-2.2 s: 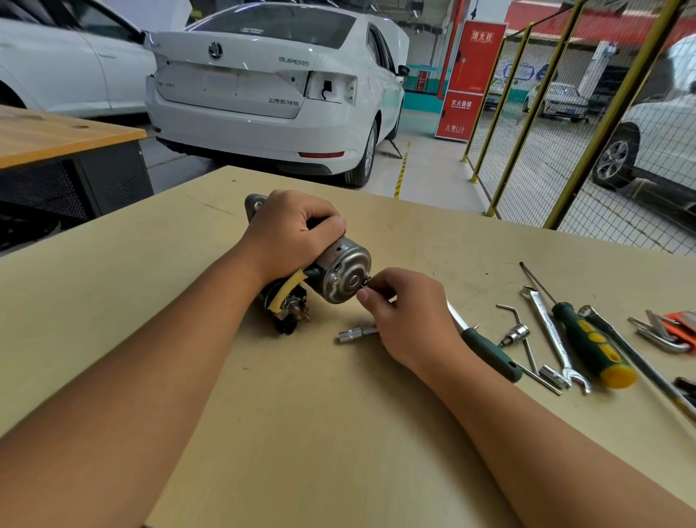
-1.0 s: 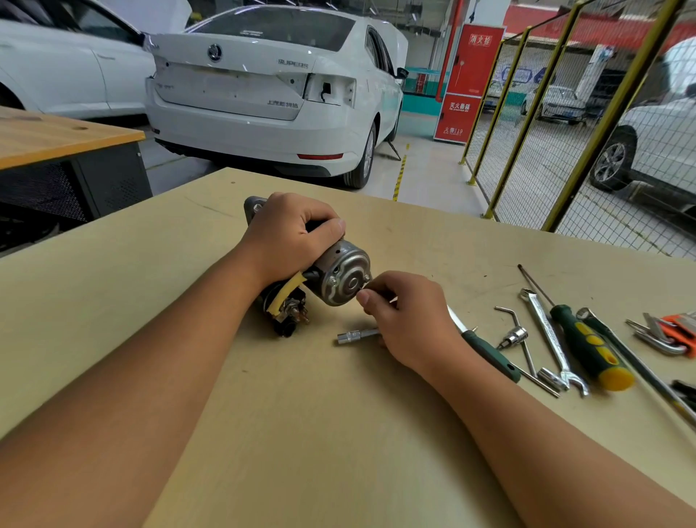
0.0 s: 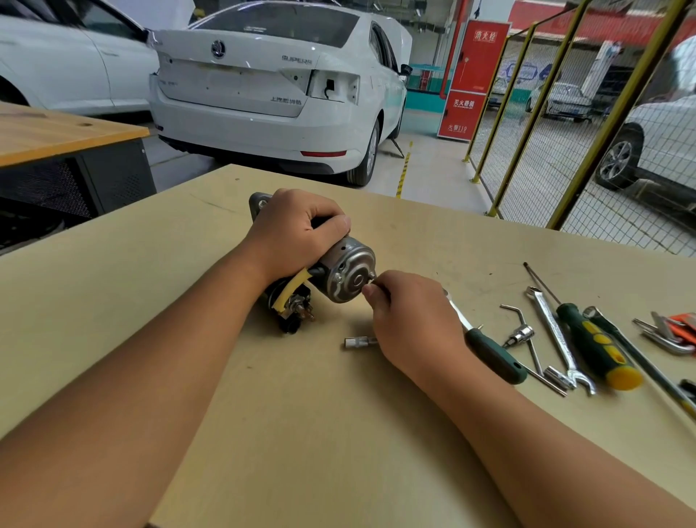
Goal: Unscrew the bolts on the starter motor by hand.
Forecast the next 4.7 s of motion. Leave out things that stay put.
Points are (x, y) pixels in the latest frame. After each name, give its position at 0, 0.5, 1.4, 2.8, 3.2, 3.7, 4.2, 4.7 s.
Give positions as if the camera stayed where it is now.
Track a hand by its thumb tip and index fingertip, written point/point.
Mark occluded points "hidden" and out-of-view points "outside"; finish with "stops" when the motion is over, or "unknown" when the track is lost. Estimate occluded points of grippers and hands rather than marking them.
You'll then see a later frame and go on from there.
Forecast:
chrome socket extension bar: (365, 342) (377, 372) (372, 384) (403, 374) (394, 369) (300, 352) stops
right hand: (367, 283)/(374, 303) (367, 282)/(371, 286) (323, 331)/(369, 324) (362, 283)/(380, 300) (358, 288)/(373, 292) (366, 281)/(375, 304) (371, 279)/(378, 304) (362, 286)/(370, 285)

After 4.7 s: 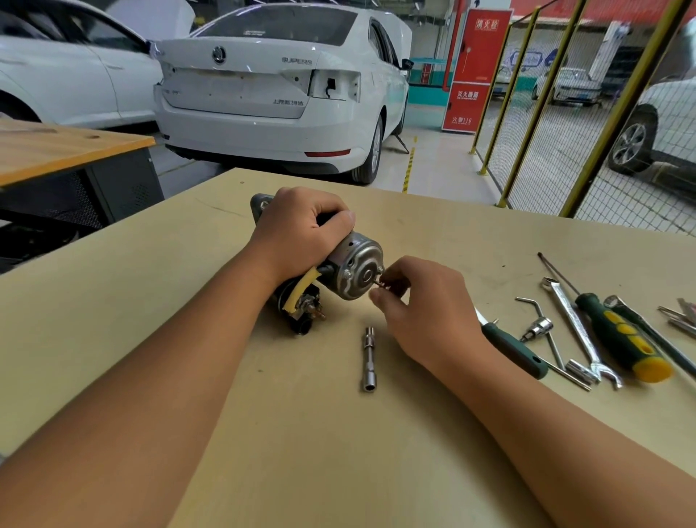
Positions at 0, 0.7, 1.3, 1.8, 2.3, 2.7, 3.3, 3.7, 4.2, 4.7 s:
right hand: (372, 284)/(379, 282) (375, 282)/(379, 278) (378, 277)/(391, 304) (384, 271)/(395, 298) (379, 278)/(391, 304) (376, 280)/(385, 293) (381, 273)/(388, 299) (379, 276)/(393, 309) (377, 281)/(385, 300) (371, 292)/(382, 285)

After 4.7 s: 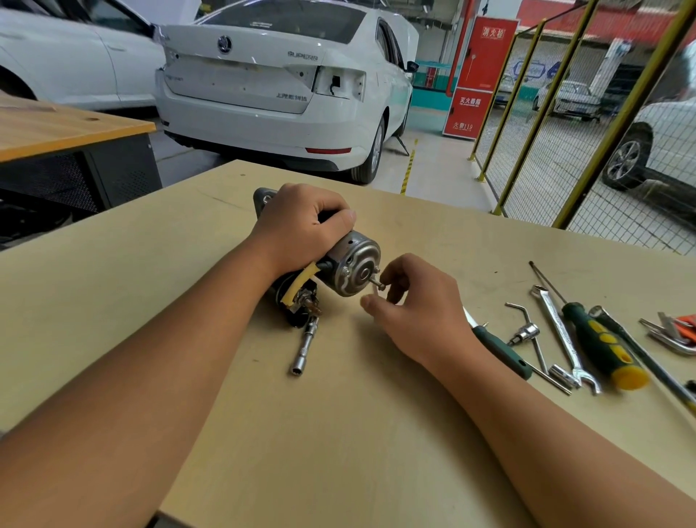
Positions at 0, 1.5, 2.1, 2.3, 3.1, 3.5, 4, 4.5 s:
right hand: (367, 290)/(378, 284) (371, 273)/(378, 290) (370, 288)/(386, 287) (372, 272)/(376, 301) (370, 281)/(380, 298) (373, 278)/(379, 299) (363, 290)/(379, 290) (374, 275)/(374, 300)

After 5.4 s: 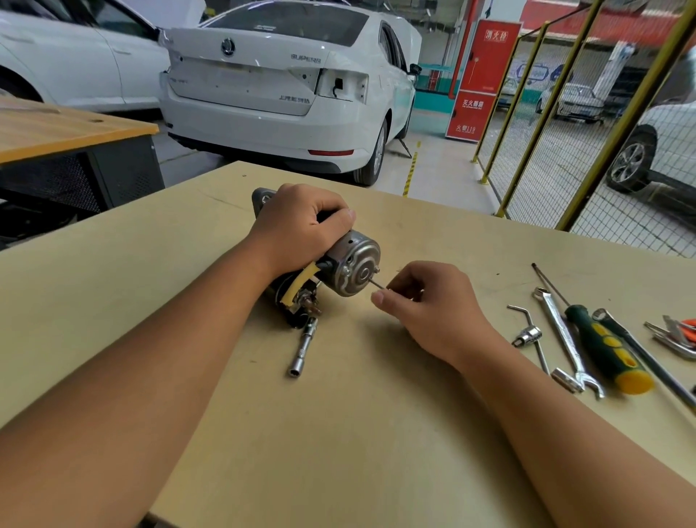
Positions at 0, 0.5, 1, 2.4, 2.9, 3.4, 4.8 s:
right hand: (375, 290)/(390, 299) (379, 279)/(386, 307) (379, 283)/(389, 296) (369, 292)/(392, 300) (370, 279)/(386, 298) (377, 274)/(384, 312) (371, 292)/(393, 300)

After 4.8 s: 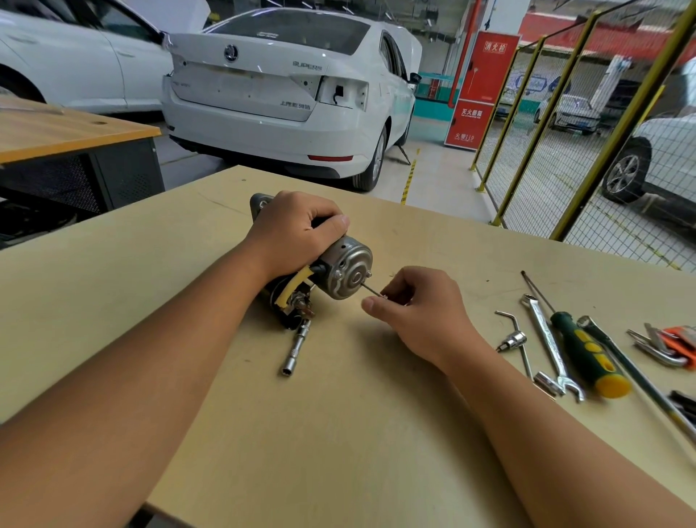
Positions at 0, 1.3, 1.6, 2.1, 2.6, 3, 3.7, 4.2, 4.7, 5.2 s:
right hand: (363, 295)/(384, 303) (365, 295)/(385, 304) (370, 281)/(379, 313) (371, 284)/(380, 313) (362, 288)/(386, 308) (370, 281)/(385, 310) (366, 279)/(384, 314) (370, 280)/(386, 318) (364, 294)/(388, 307) (361, 296)/(385, 305)

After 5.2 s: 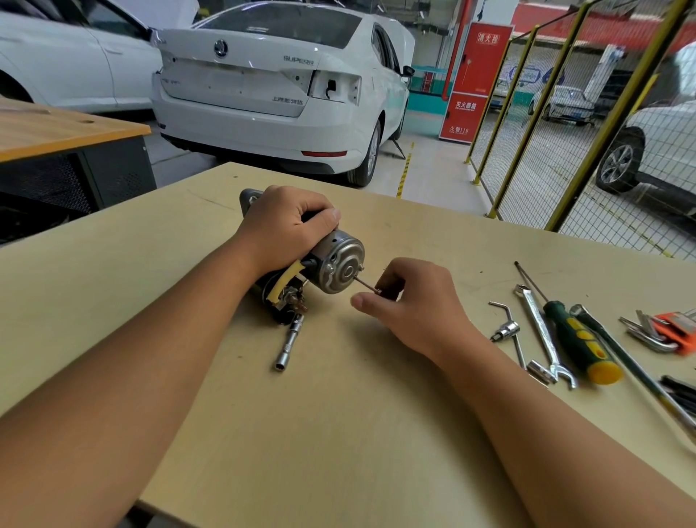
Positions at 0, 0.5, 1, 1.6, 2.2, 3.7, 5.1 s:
right hand: (354, 290)/(378, 298) (360, 280)/(375, 307) (368, 276)/(372, 308) (359, 294)/(380, 297) (364, 276)/(377, 309) (360, 292)/(382, 300) (364, 279)/(379, 290)

